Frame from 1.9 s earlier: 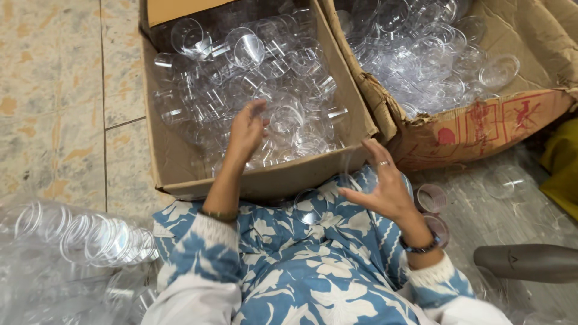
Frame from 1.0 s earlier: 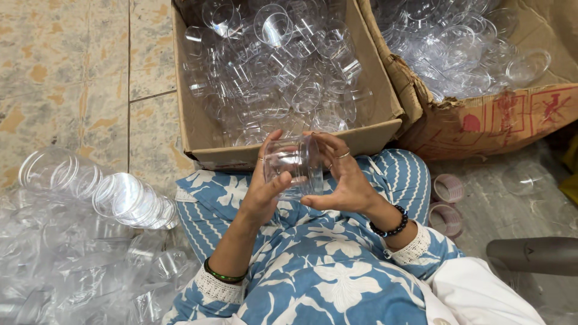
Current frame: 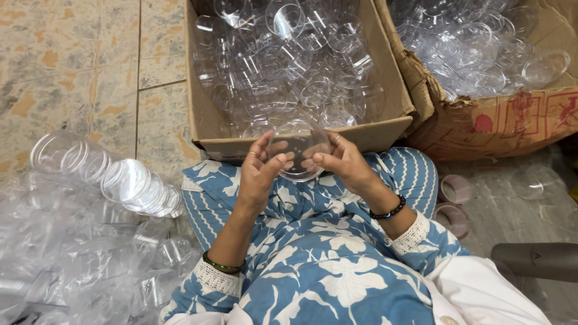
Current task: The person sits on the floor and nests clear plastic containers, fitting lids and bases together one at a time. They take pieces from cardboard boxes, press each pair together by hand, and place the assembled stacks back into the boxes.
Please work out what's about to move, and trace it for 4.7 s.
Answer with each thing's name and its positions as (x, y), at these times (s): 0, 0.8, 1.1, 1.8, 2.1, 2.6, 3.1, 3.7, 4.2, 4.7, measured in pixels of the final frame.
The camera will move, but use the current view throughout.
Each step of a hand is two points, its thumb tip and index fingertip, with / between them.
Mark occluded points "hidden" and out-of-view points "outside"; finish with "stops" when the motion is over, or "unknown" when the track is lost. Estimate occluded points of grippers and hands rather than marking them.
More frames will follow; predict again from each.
clear plastic container base: (297, 147) (117, 172) (117, 173) (112, 176) (111, 175) (120, 175) hidden hidden hidden hidden
clear round lid: (297, 155) (113, 168) (113, 169) (108, 173) (107, 171) (115, 171) hidden hidden hidden hidden
tall stack of clear containers: (143, 190) (143, 190) (143, 190) (131, 190) (131, 189) (137, 189) (128, 179) (116, 182) (110, 176) (67, 169)
left hand: (282, 157)/(270, 130) (146, 166)/(74, 179) (156, 172)/(81, 193) (173, 193)/(117, 209) (176, 194)/(129, 209) (184, 193)/(159, 219) (179, 183)/(153, 208) (170, 179)/(149, 210) (157, 174)/(141, 211) outside
right hand: (318, 155)/(312, 133) (327, 158)/(333, 128) (323, 165)/(325, 136) (316, 178)/(316, 151) (315, 180)/(314, 156) (312, 142)/(313, 119) (136, 187)/(99, 160) (64, 191)/(53, 159) (58, 183)/(44, 152) (36, 174)/(19, 145)

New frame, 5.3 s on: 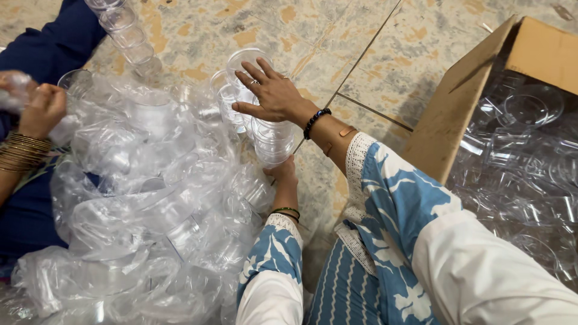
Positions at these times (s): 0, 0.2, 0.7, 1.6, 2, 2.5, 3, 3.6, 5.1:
clear plastic container base: hidden hidden hidden hidden hidden outside outside outside (369, 245)
clear round lid: outside outside outside outside outside outside outside outside (363, 231)
left hand: (270, 145)/(266, 149) (278, 148)/(261, 157) (292, 153)/(259, 165) (458, 161)/(489, 130) (466, 184)/(472, 130) outside/(558, 314) outside outside (340, 225)/(310, 204)
right hand: (232, 108)/(236, 69) (230, 106)/(233, 67) (274, 102)/(272, 70) (480, 185)/(504, 153) (529, 240)/(550, 222) outside outside outside outside

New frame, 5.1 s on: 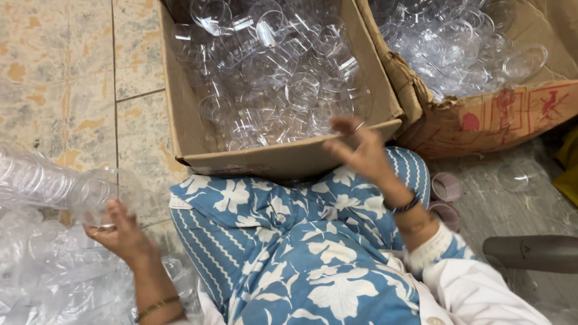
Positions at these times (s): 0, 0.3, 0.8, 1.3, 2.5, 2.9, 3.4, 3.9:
clear plastic container base: (108, 199) (153, 209) (153, 193) (153, 193) hidden hidden hidden hidden
clear round lid: (107, 193) (152, 205) (152, 191) (152, 191) hidden hidden hidden hidden
clear round lids: hidden hidden hidden hidden (427, 62) (355, 181) (299, 189) (299, 189)
left hand: (126, 200)/(103, 207) (151, 194)/(151, 210) (153, 175)/(125, 174) (318, 156)/(286, 91) (265, 48)/(230, 32) (266, 45)/(230, 31) (259, 41)/(222, 30) (262, 37)/(224, 24)
right hand: (326, 149)/(331, 122) (321, 121)/(329, 95) (324, 119)/(320, 115) (327, 98)/(329, 90) (429, 61)/(420, 46) (390, 139)/(386, 114) (383, 80)/(373, 65) (386, 72)/(389, 66)

